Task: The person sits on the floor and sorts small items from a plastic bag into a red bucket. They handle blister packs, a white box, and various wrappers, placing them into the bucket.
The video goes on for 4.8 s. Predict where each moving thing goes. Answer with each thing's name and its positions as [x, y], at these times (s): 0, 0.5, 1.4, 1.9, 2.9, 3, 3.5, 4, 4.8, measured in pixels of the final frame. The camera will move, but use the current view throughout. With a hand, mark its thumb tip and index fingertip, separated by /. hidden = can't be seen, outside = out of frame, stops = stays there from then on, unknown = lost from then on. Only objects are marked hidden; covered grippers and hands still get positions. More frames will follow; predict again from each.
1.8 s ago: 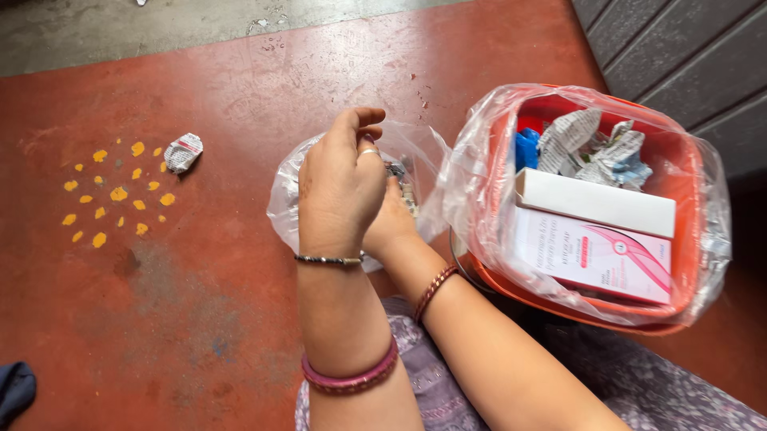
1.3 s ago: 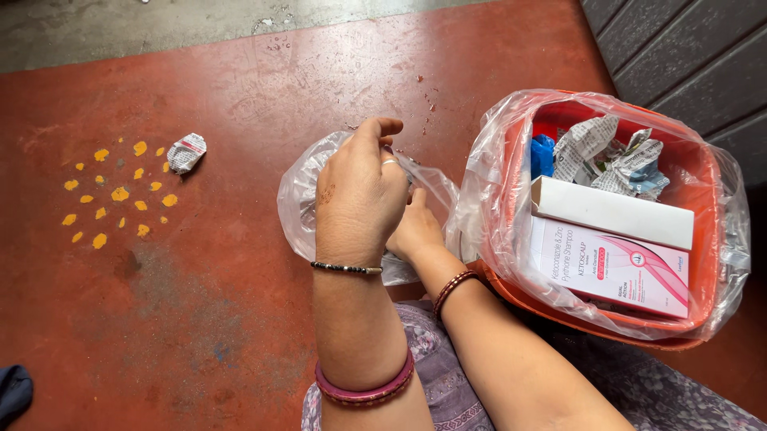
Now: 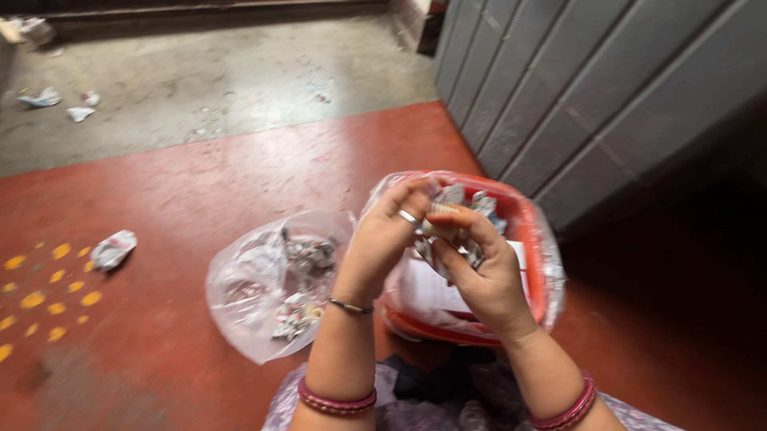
handful of newspaper scraps and ribbed plastic pieces: [446, 243] [518, 246] [520, 244] [537, 244] [544, 239] [541, 238] [530, 239] [545, 266] [539, 268]
left hand: [423, 192]/[438, 183] [456, 213]/[462, 191] [484, 243]/[494, 213] [436, 221]/[440, 186] [433, 205]/[445, 183] [431, 219]/[449, 200] [494, 255]/[501, 217] [433, 209]/[428, 194] [516, 258]/[514, 249]
right hand: [437, 246]/[435, 219] [498, 247]/[509, 235] [492, 244]/[497, 225] [505, 238]/[518, 217] [522, 240]/[529, 215] [522, 244]/[529, 217] [511, 234]/[516, 219] [546, 237]/[533, 210] [594, 252]/[543, 196]

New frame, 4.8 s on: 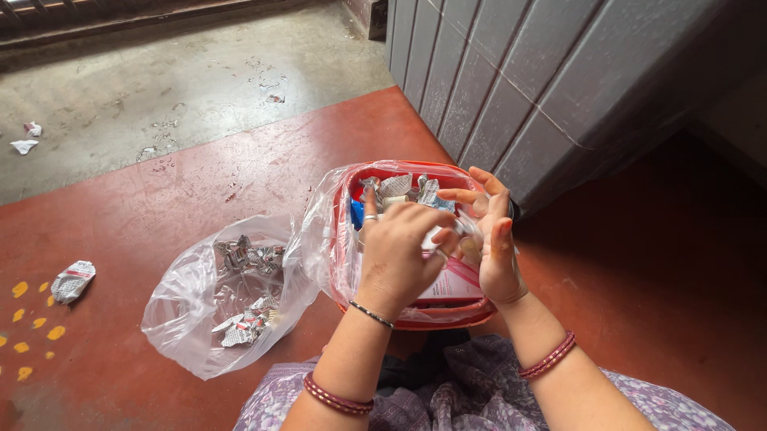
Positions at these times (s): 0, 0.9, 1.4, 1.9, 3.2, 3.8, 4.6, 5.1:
clear plastic bag: [225, 295] [225, 295] [225, 295] [225, 295] [225, 295] [225, 295] [140, 304] [158, 298]
handful of newspaper scraps and ribbed plastic pieces: [461, 243] [470, 250] [448, 221] [433, 217] [402, 212] stops
handful of ribbed plastic pieces and printed paper: [248, 322] [248, 322] [248, 322] [248, 322] [248, 322] [248, 322] [248, 322] [266, 333]
left hand: [454, 236]/[451, 228] [461, 259]/[460, 248] [439, 233]/[433, 224] [425, 225]/[424, 200] [376, 222]/[395, 192] [391, 233]/[383, 227] [203, 263]/[213, 247] [189, 272]/[200, 254]
right hand: [513, 220]/[474, 172] [501, 234]/[471, 162] [468, 219]/[454, 189] [433, 229]/[435, 211] [444, 219]/[454, 193] [399, 261]/[405, 217] [270, 303]/[238, 295] [264, 360]/[249, 310]

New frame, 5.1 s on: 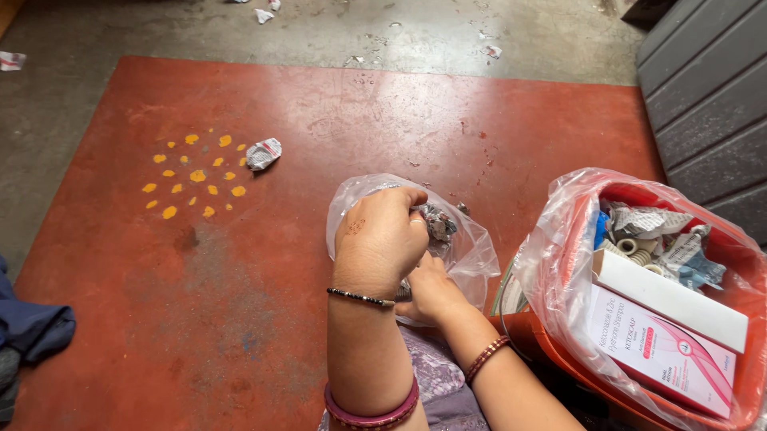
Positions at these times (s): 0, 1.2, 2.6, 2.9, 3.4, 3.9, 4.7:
clear plastic bag: [419, 245] [451, 277] stops
handful of ribbed plastic pieces and printed paper: [405, 287] [468, 279] [726, 322] [725, 321] [705, 314] [707, 318] [685, 322]
left hand: [411, 213]/[422, 197] [461, 187]/[466, 187] [714, 345]/outside [692, 309]/[733, 295] [687, 319]/[721, 291] [699, 318]/[742, 277] [688, 308]/[688, 292]
right hand: [397, 313]/[401, 258] [480, 279]/[461, 266] [675, 319]/[764, 290] [681, 321]/outside [720, 319]/[746, 287] [723, 319]/[741, 287] [705, 317]/[718, 296]

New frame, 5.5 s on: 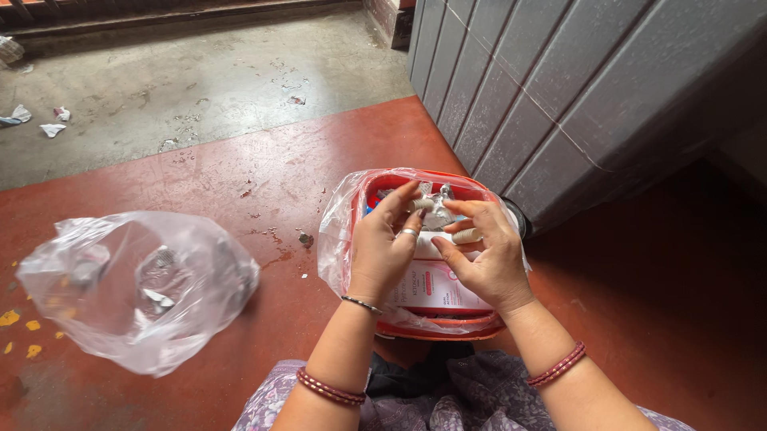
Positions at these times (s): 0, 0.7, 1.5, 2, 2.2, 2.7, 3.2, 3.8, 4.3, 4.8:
clear plastic bag: [141, 287] [141, 287] [141, 287] [141, 287] [141, 287] [141, 287] [141, 287] outside [116, 255] [152, 380]
handful of ribbed plastic pieces and printed paper: [449, 227] [443, 230] [441, 228] [449, 212] [439, 208] [428, 198] stops
left hand: [421, 215]/[418, 182] [441, 230]/[435, 221] [442, 228]/[433, 220] [425, 228]/[434, 199] [424, 235]/[432, 202] [427, 237]/[428, 219] [316, 205]/[294, 170] [81, 324]/[70, 303] [288, 233]/[279, 236] [323, 247]/[307, 258]
right hand: [436, 242]/[447, 204] [441, 240]/[444, 219] [442, 238]/[446, 213] [437, 233]/[460, 196] [437, 241]/[450, 201] [436, 251]/[441, 221] [381, 271]/[390, 234] [351, 281]/[367, 231] [347, 285]/[369, 232] [373, 279]/[374, 235]

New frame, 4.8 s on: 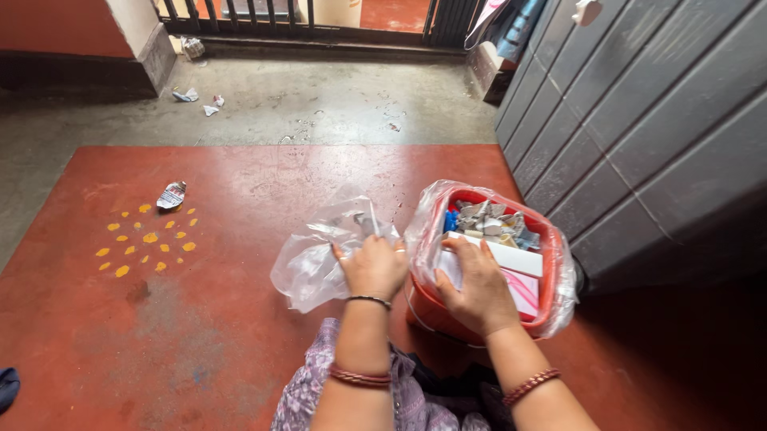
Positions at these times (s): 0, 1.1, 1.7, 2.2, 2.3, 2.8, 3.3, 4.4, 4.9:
clear plastic bag: [330, 251] [296, 219] [318, 251] [348, 309] [375, 314] [451, 368] [454, 376] [473, 382] [471, 390]
crumpled grey newspaper wad: hidden hidden hidden hidden hidden hidden hidden [480, 410] [512, 388]
left hand: [400, 241]/[382, 248] [347, 220]/[345, 220] [372, 261]/[359, 262] [443, 376]/[438, 359] [474, 410]/[468, 398] outside [466, 373]/[469, 358] [461, 430]/[488, 368] [495, 392]/[503, 382]
right hand: [436, 273]/[446, 240] [354, 267]/[361, 249] [478, 274]/[487, 238] [525, 274]/[526, 259] [527, 275]/[526, 263] [524, 371]/[518, 359] outside/[500, 393] outside/[483, 415] [548, 411]/[542, 392]

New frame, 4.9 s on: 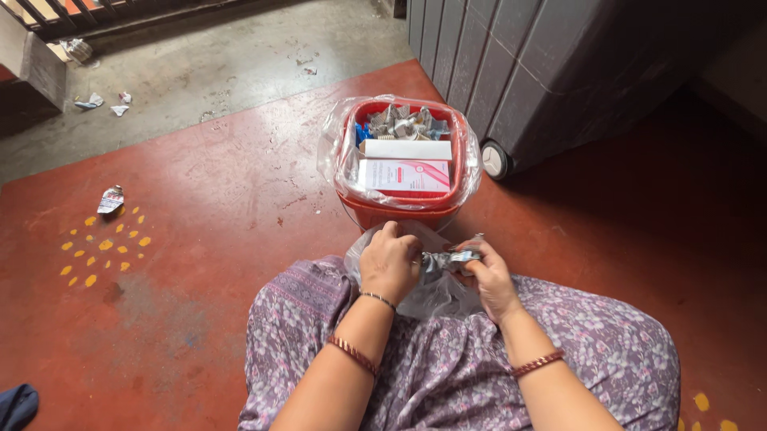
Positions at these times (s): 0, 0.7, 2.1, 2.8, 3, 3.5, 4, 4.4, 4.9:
crumpled grey newspaper wad: [443, 259] [416, 193] [395, 118] [392, 116] [384, 118] stops
left hand: [416, 259]/[420, 249] [376, 212]/[385, 179] [374, 126]/[360, 130] [372, 131]/[374, 103] [362, 133]/[365, 108] [374, 138]/[370, 134] [389, 143]/[387, 139] [403, 275]/[407, 273] [390, 260]/[388, 242]
right hand: [466, 261]/[459, 249] [449, 182]/[444, 167] [418, 124]/[420, 99] [411, 130]/[404, 112] [397, 136]/[390, 116] [383, 162]/[385, 131] [409, 169]/[410, 163] [428, 291]/[424, 272] [420, 308]/[414, 281]

